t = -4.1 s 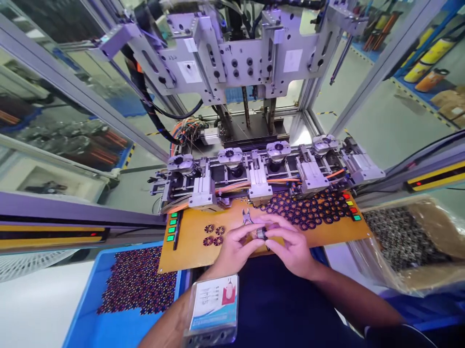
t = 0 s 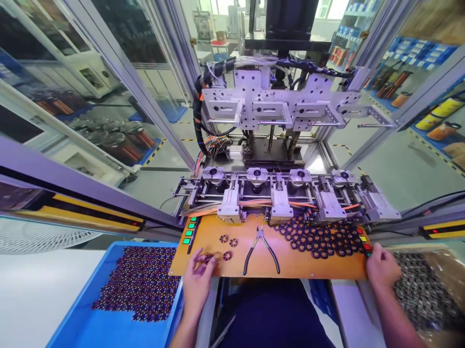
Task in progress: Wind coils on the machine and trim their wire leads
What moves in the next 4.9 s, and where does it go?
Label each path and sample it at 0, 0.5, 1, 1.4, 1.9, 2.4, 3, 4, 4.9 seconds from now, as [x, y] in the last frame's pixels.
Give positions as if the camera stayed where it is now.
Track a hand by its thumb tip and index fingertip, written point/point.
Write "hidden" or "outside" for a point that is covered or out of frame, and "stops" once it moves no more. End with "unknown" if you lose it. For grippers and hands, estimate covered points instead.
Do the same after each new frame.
red-wire wound stator coil: [206, 259] [199, 257] [188, 287] outside outside outside outside outside outside
left hand: [216, 255]/[205, 247] [204, 257]/[192, 249] [194, 284]/[173, 281] outside outside outside outside outside outside

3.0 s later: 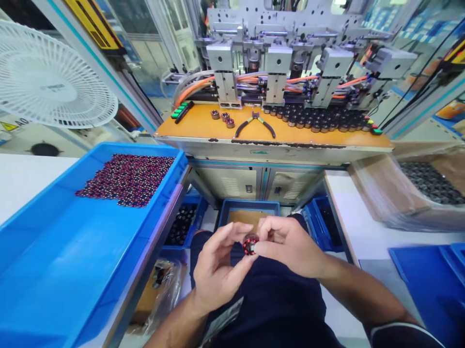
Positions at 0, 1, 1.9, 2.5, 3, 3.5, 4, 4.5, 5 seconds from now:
red-wire wound stator coil: [250, 245] [260, 241] [269, 259] [266, 258] [263, 259] [260, 258] [259, 260] [261, 260] [266, 244]
left hand: [253, 254]/[232, 225] [263, 254]/[263, 236] [269, 272]/[272, 245] [269, 272]/[271, 251] [267, 277]/[267, 246] [268, 280]/[267, 248] [263, 284]/[266, 254] [265, 282]/[269, 252] [268, 265]/[269, 231]
right hand: [252, 246]/[264, 247] [264, 229]/[273, 239] [257, 251]/[260, 243] [269, 251]/[274, 254] [271, 250]/[276, 262] [270, 253]/[275, 265] [281, 260]/[274, 252] [275, 262]/[273, 263] [277, 246]/[275, 251]

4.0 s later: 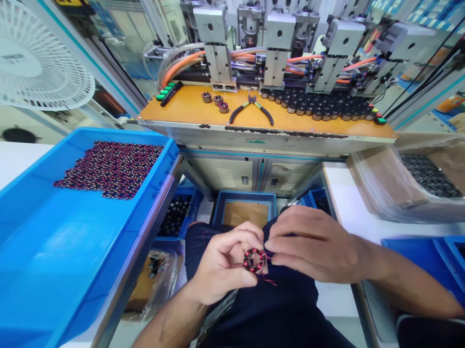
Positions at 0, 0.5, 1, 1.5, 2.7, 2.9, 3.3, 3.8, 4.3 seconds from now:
red-wire wound stator coil: [254, 260] [256, 259] [262, 241] [260, 241] [258, 281] [264, 255] [259, 283] [254, 257] [257, 249]
left hand: [258, 287]/[262, 253] [260, 284]/[265, 250] [264, 264]/[266, 227] [257, 282]/[257, 259] [238, 273]/[266, 269] [257, 272]/[262, 251] [232, 286]/[252, 253] [256, 306]/[237, 263] [259, 269]/[254, 248]
right hand: [279, 259]/[271, 252] [271, 262]/[270, 263] [274, 244]/[272, 249] [280, 236]/[276, 242] [277, 280]/[278, 281] [280, 264]/[278, 268] [276, 285]/[279, 285] [278, 256]/[275, 260] [281, 254]/[273, 261]

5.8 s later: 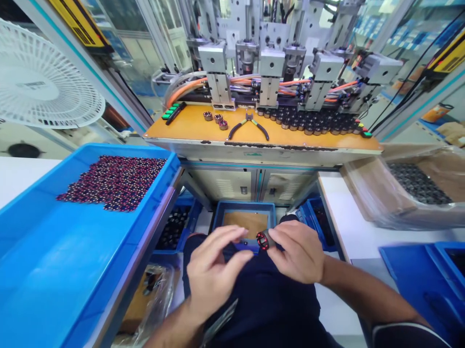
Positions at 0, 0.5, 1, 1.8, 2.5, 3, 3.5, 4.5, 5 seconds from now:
red-wire wound stator coil: [264, 241] [262, 237] [250, 238] [243, 244] [214, 235] [212, 231] [227, 232] stops
black and green wire cutters: [249, 124] [249, 124] [249, 124] [249, 124] [248, 130] [286, 185] [263, 261] [265, 256] [273, 256]
left hand: [249, 243]/[244, 224] [263, 250]/[268, 231] [252, 246]/[257, 233] [243, 252]/[249, 243] [215, 246]/[216, 237] [213, 241]/[214, 232] [226, 244]/[229, 234] [226, 244]/[230, 236] [228, 249]/[203, 241]
right hand: [270, 241]/[267, 236] [270, 253]/[268, 247] [299, 221]/[299, 224] [257, 242]/[265, 252] [230, 136]/[247, 122] [285, 201]/[275, 183] [279, 296]/[256, 247] [276, 286]/[250, 257] [291, 288]/[265, 244]

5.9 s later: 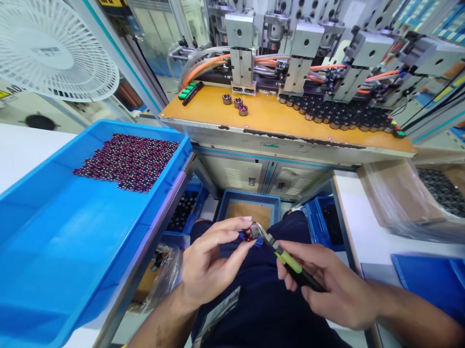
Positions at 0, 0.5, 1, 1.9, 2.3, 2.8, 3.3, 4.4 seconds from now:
red-wire wound stator coil: [250, 232] [237, 227] [148, 244] [98, 183] hidden hidden hidden hidden
copper-wire wound stator coil: [227, 99] [227, 99] [227, 99] [227, 99] [227, 99] [227, 99] hidden [247, 230]
black and green wire cutters: [285, 257] [285, 222] [271, 102] [270, 110] [268, 108] [272, 106] hidden [278, 108]
left hand: [250, 246]/[238, 238] [239, 236]/[235, 224] [136, 247]/[151, 235] [110, 177]/[105, 177] [106, 155]/[90, 148] [227, 98]/[221, 89] unknown
right hand: [302, 296]/[271, 248] [298, 236]/[274, 204] [268, 114]/[275, 108] [268, 114]/[274, 109] [268, 114]/[273, 113] [268, 115]/[274, 109] unknown

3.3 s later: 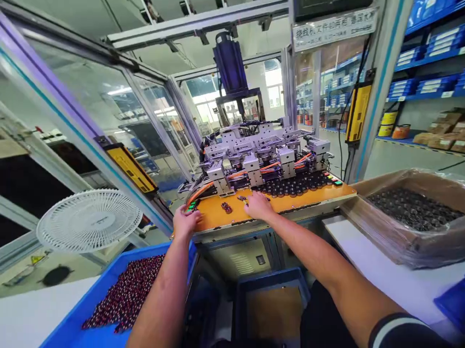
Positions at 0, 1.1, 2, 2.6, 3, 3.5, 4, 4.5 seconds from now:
copper-wire wound stator coil: hidden [243, 327] [256, 334] [261, 335] [263, 337] outside [267, 345] outside

